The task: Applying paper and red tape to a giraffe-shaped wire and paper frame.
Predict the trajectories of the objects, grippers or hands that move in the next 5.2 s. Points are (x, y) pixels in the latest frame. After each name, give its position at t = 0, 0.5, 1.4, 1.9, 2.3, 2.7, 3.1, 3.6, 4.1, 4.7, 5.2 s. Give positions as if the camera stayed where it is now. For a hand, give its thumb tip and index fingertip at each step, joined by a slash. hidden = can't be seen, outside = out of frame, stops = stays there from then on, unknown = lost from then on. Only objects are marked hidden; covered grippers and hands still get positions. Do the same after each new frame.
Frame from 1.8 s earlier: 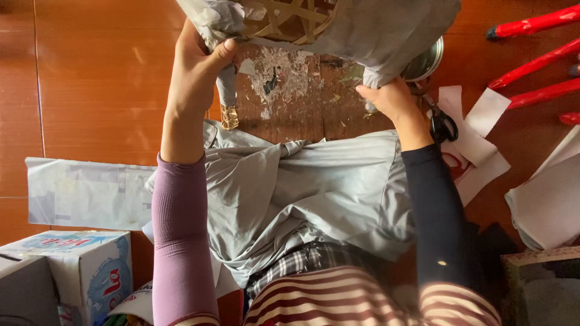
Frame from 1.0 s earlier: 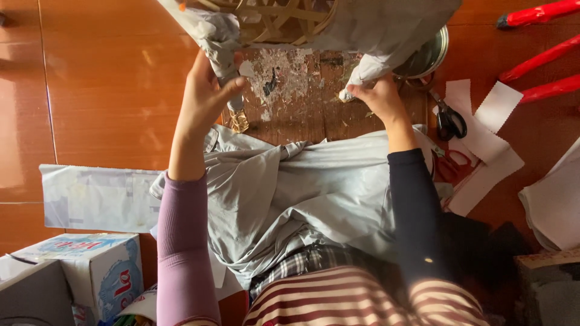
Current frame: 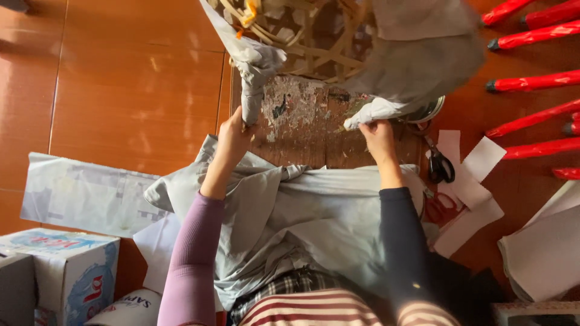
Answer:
paper-covered bamboo giraffe frame: (358, 47) (399, 41) (351, 40) (360, 42) (368, 45) (375, 44) (377, 44) (379, 23) outside (283, 50) (283, 50)
left hand: (257, 125)/(249, 113) (249, 132)/(244, 105) (285, 53)/(269, 20) (271, 47)/(263, 25) (237, 110)/(240, 84) (270, 122)/(259, 112) (271, 121)/(260, 109) (257, 119)/(247, 112) (148, 84)/(140, 84) (304, 258)/(310, 250) (356, 299)/(370, 290)
right hand: (358, 123)/(363, 116) (362, 130)/(373, 108) (354, 120)/(356, 118) (359, 118)/(367, 105) (357, 125)/(370, 104) (358, 115)/(370, 107) (358, 115)/(361, 111) (351, 121)/(358, 114) (290, 116)/(284, 112) (315, 180)/(315, 172) (366, 300)/(366, 296)

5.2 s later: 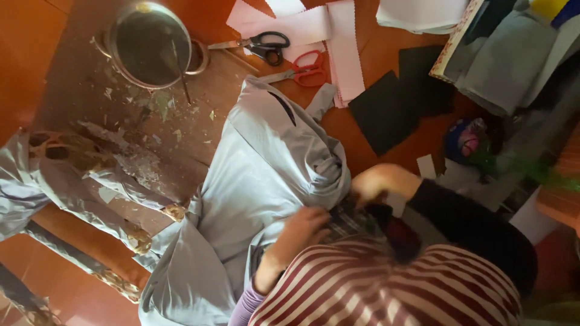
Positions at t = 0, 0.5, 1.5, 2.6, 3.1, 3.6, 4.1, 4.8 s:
black paper sheet: (426, 80) (425, 72) (146, 240) (146, 238) (167, 223) (170, 225) (165, 222) (160, 198)
black paper sheet: hidden hidden hidden (207, 127) (301, 58) (364, 95) stops
left hand: (325, 232)/(327, 212) (233, 219)/(234, 208) (190, 209)/(192, 193) (194, 198)/(192, 185) (195, 192)/(202, 191) (201, 190)/(205, 181) (200, 190)/(203, 181) (203, 184)/(203, 191)
right hand: (359, 190)/(357, 186) (412, 99)/(414, 97) outside (231, 158)/(241, 154) (325, 62)/(334, 40) (270, 125)/(270, 123) (241, 154)/(248, 153) (224, 239)/(191, 244)

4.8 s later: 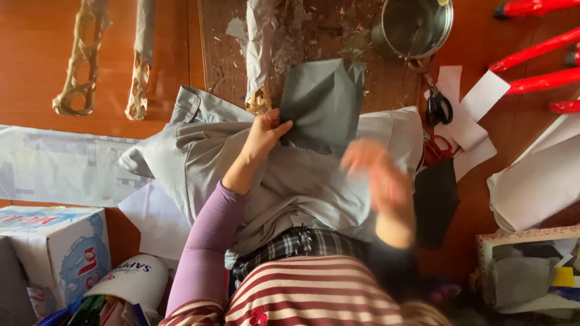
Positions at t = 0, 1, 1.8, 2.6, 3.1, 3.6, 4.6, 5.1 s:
black paper sheet: (322, 106) (327, 115) (308, 127) (301, 117) (296, 136) (322, 120) (268, 110) (270, 106)
black paper sheet: hidden hidden (325, 134) (352, 65) stops
left hand: (291, 123)/(284, 126) (292, 118)/(300, 118) (297, 118)/(302, 110) (282, 117)/(284, 118) (290, 122)/(296, 132) (292, 122)/(297, 122) (238, 101)/(246, 96) (236, 100)/(255, 96)
right hand: (390, 191)/(365, 168) (346, 130)/(348, 136) (321, 119)/(321, 111) (372, 86)/(378, 67) (332, 111)/(349, 67) (339, 116)/(339, 106) (295, 106)/(291, 91) (320, 116)/(322, 81)

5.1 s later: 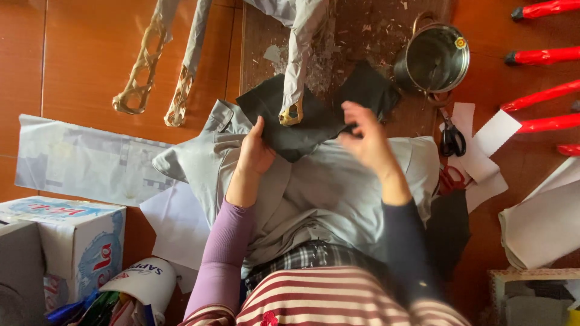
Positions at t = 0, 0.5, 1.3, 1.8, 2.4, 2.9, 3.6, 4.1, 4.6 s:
paper-covered bamboo giraffe frame: (292, 14) (292, 14) (284, 21) (302, 30) (303, 38) (290, 44) (301, 44) outside outside
black paper sheet: (290, 125) (277, 109) (283, 117) (294, 120) (301, 130) (306, 135) (300, 131) (285, 132) (277, 129)
left hand: (260, 116)/(277, 114) (275, 122)/(280, 113) (289, 120)/(292, 114) (298, 113)/(295, 103) (311, 116)/(309, 104) (311, 119)/(310, 106) (306, 109)/(311, 109) (289, 107)/(297, 107) (287, 106)/(294, 98)
right hand: (338, 138)/(343, 106) (302, 111)/(308, 108) (299, 110)/(307, 107) (304, 110)/(309, 107) (310, 113)/(311, 113) (308, 154)/(312, 150) (310, 123)/(314, 113) (296, 114)/(297, 110) (437, 115)/(434, 114)

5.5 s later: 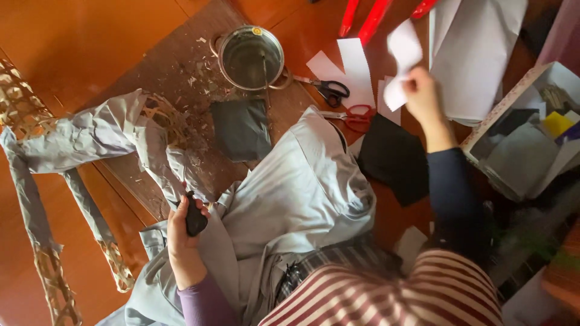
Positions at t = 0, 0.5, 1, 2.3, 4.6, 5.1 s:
paper-covered bamboo giraffe frame: (82, 138) (77, 137) (66, 146) (67, 144) (117, 127) (117, 127)
black paper sheet: (194, 217) (188, 220) (175, 235) (179, 221) (208, 196) (208, 196)
white paper strip: (401, 63) (336, 67) (337, 81) stops
red tape strip with white back: hidden hidden (394, 104) (424, 87) hidden (299, 224)
left hand: (183, 198)/(188, 185) (178, 202)/(183, 188) (165, 215)/(172, 203) (164, 206)/(159, 191) (298, 220)/(298, 218) (268, 224)/(269, 214)
right hand: (402, 80)/(406, 80) (370, 90)/(374, 89) (404, 96)/(425, 86) (442, 81)/(448, 81) unknown

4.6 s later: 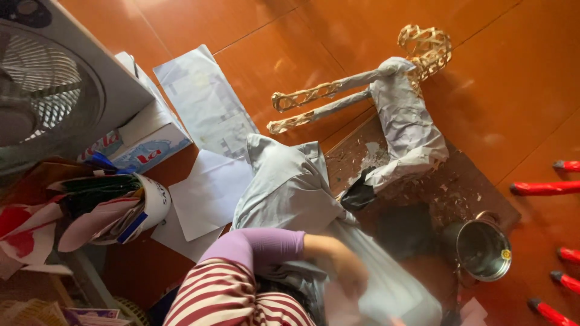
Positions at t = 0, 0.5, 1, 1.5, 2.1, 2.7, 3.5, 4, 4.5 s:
paper-covered bamboo giraffe frame: (403, 118) (403, 118) (403, 118) (403, 118) (403, 118) (403, 118) (403, 118) (434, 168) (432, 167)
black paper sheet: (359, 192) (359, 192) (359, 192) (359, 192) (359, 192) (368, 219) (377, 220) (379, 220) (373, 220)
red tape strip with white back: hidden (345, 301) (508, 311) (463, 286) (473, 306) (428, 267) (424, 264) (429, 262) (432, 266)
long white paper strip: (340, 303) (338, 303) outside outside (359, 280) stops
left hand: (351, 301)/(348, 299) (355, 274)/(360, 273) (358, 271)/(364, 273) (359, 268)/(364, 267) (369, 189)/(368, 186) (367, 186)/(380, 203) (381, 193)/(381, 198) (376, 193)/(377, 194) (377, 201)/(384, 198)

